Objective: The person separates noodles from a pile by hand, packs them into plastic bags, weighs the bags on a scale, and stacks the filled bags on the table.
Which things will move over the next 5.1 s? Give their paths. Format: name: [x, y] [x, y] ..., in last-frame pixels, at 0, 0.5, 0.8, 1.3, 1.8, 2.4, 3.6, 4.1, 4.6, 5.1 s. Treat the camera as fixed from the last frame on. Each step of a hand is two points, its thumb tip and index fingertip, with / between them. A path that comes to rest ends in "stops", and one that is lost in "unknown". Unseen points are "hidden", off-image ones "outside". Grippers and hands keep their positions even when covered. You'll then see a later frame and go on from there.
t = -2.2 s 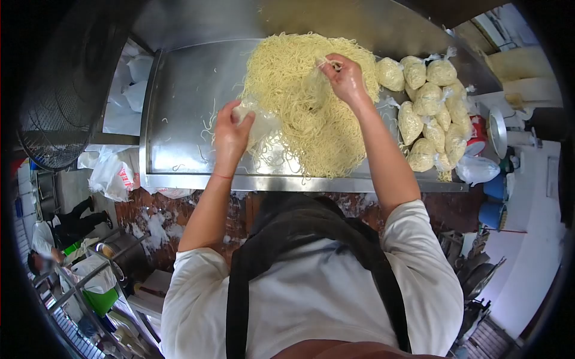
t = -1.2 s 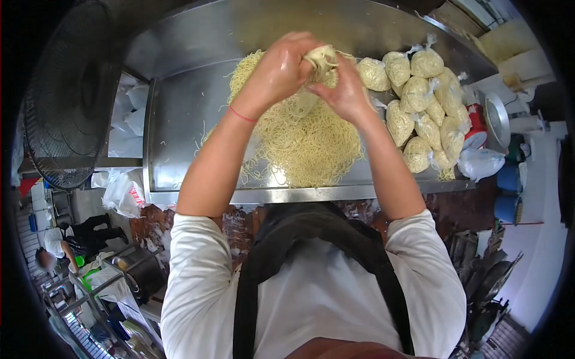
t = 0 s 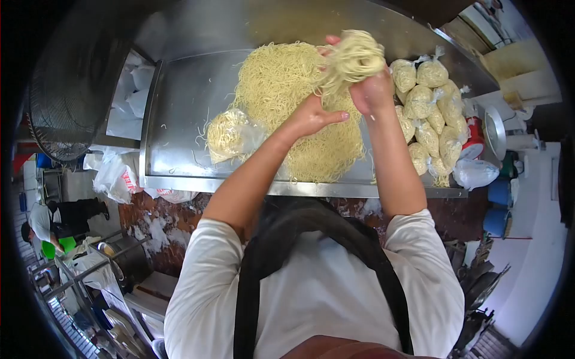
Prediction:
clear plastic noodle bag: [230, 135] [230, 135] [226, 131] [215, 136] [216, 134] [219, 143] [222, 160] [231, 155] [238, 134] [255, 123]
handful of yellow noodles: [352, 59] [331, 123] [305, 124] [221, 134] [239, 140] [224, 151] hidden hidden hidden hidden
left hand: [344, 112]/[339, 84] [326, 130]/[324, 114] [243, 141]/[234, 137] [205, 142]/[210, 145] [196, 145]/[199, 144] [199, 147]/[203, 152] [183, 159]/[185, 158] [213, 150]/[202, 136] [236, 135]/[239, 131] [193, 132]/[209, 129]
right hand: [353, 52]/[348, 33] [312, 129]/[316, 115] [298, 125]/[293, 117] [229, 140]/[223, 134] [247, 142]/[228, 138] [227, 144]/[220, 141] [255, 133]/[246, 121] [229, 149]/[231, 147] [246, 163]/[244, 144] [211, 148]/[209, 138]

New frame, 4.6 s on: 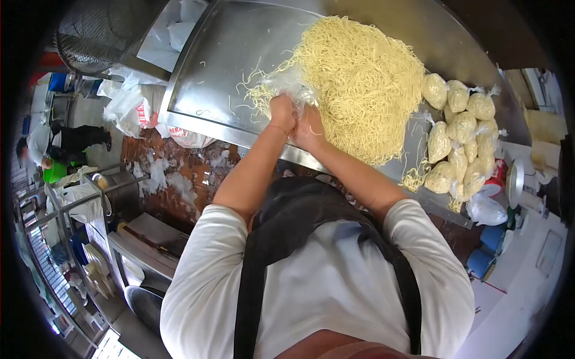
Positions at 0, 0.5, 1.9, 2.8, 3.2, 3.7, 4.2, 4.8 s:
clear plastic noodle bag: [291, 93] [322, 88] [302, 127] [343, 138] [365, 144] [449, 139] [445, 142] [462, 137]
clear plastic noodle bag: hidden hidden hidden hidden hidden [496, 216] [518, 230] [468, 201]
left hand: [288, 93]/[292, 90] [251, 74]/[270, 78] [293, 124]/[296, 118] [316, 136]/[319, 132] [424, 147]/[424, 145] [470, 180]/[478, 168] [466, 181]/[472, 164] [473, 174]/[467, 180]
right hand: [291, 126]/[295, 106] [281, 97]/[281, 86] [300, 114]/[301, 104] [315, 135]/[317, 132] [461, 179]/[471, 173] [494, 220]/[494, 225] [516, 242]/[517, 236] [484, 196]/[481, 200]

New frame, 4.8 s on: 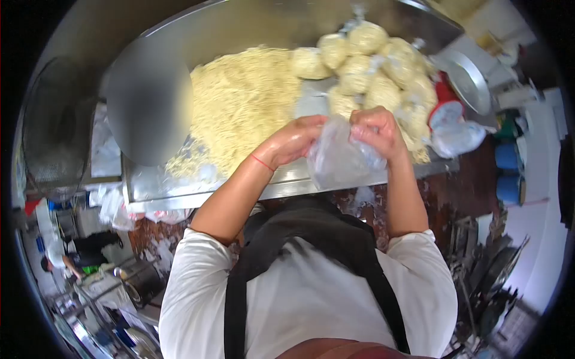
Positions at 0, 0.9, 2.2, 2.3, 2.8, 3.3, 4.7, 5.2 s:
clear plastic noodle bag: [341, 154] [148, 196] [160, 123] [159, 124] [149, 125] [161, 125] [149, 137] [148, 139]
bunch of yellow noodles: hidden [199, 103] [171, 126] [182, 122] [169, 127] hidden hidden hidden
left hand: [328, 119]/[338, 130] [131, 181]/[132, 179] [165, 140]/[165, 141] [161, 140]/[161, 141] [166, 130]/[170, 129] [182, 134]/[180, 121] [149, 136]/[152, 138] [129, 132]/[133, 132]
right hand: [353, 134]/[358, 140] [196, 105]/[191, 92] [178, 129]/[171, 118] [194, 118]/[184, 108] [169, 118]/[172, 121] [183, 132]/[179, 119] [169, 146]/[173, 142] [175, 139]/[169, 122]

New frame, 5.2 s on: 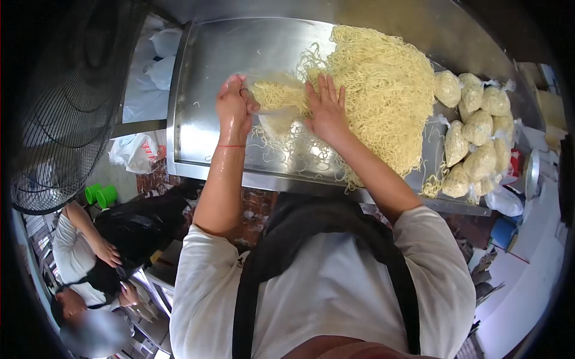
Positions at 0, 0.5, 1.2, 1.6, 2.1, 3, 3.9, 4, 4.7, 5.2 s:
clear plastic noodle bag: [277, 101] [278, 92] [265, 103] [265, 120] [284, 130] [551, 212] [539, 198] [539, 197] [514, 218] [455, 204]
left hand: [237, 75]/[245, 79] [291, 106]/[290, 96] [243, 113]/[244, 110] [238, 124]/[233, 117] [243, 116]/[251, 118] unknown
right hand: [308, 110]/[310, 84] [318, 102]/[312, 92] [359, 80]/[350, 64] [299, 91]/[290, 85] [332, 126]/[321, 112] unknown

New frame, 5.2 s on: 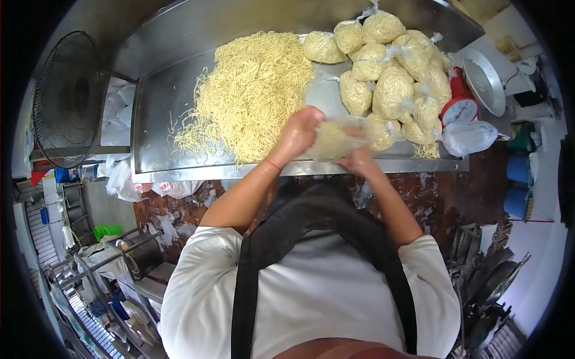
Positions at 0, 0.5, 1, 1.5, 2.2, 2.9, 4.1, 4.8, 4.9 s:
clear plastic noodle bag: [337, 139] [321, 129] [314, 140] [316, 108] [325, 145] [325, 149] [399, 42] stops
left hand: [321, 117]/[324, 121] [313, 116]/[316, 118] [295, 145]/[297, 148] [316, 110]/[324, 116] [313, 135]/[316, 129] [335, 137]/[338, 134] [417, 92]/[415, 73] [379, 124]/[377, 112] [376, 125]/[375, 113]
right hand: [339, 149]/[345, 126] [317, 144]/[329, 115] [319, 125]/[318, 125] [326, 143]/[328, 139] [321, 135]/[322, 122] [333, 133]/[338, 132] [497, 133]/[499, 137] [490, 130]/[496, 126] [491, 132]/[496, 128]

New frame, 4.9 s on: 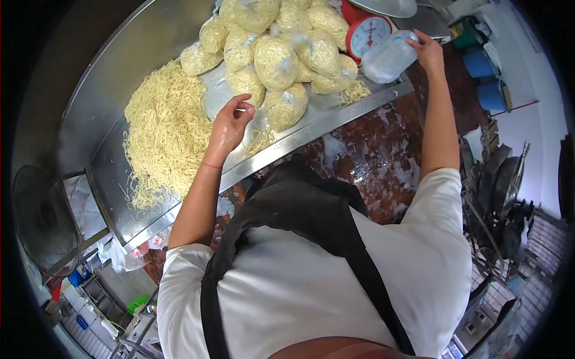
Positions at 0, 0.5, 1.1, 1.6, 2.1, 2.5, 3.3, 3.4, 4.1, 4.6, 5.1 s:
clear plastic noodle bag: hidden hidden [405, 51] [406, 50] [446, 27] [340, 90] [119, 202] [120, 205] [112, 187] [78, 161] [92, 178]
large clump of yellow noodles: hidden hidden hidden hidden hidden hidden [133, 122] [137, 112] [113, 100] [90, 160] [104, 182]
left hand: [252, 111]/[249, 98] [254, 107]/[252, 98] [260, 113]/[259, 109] [263, 115]/[263, 112] [269, 117]/[269, 116] [248, 75]/[272, 85] [99, 210]/[101, 204] [104, 214]/[103, 209] [87, 182]/[89, 177] [61, 157]/[65, 155] [106, 193]/[106, 191]
right hand: [408, 39]/[414, 31] [412, 52]/[418, 46] [422, 54]/[423, 55] [404, 68]/[415, 72] [472, 65]/[470, 58] [330, 79]/[324, 69] [139, 134]/[123, 126] [140, 120]/[127, 112] [95, 81]/[97, 68] [77, 155]/[79, 138] [100, 185]/[102, 172]

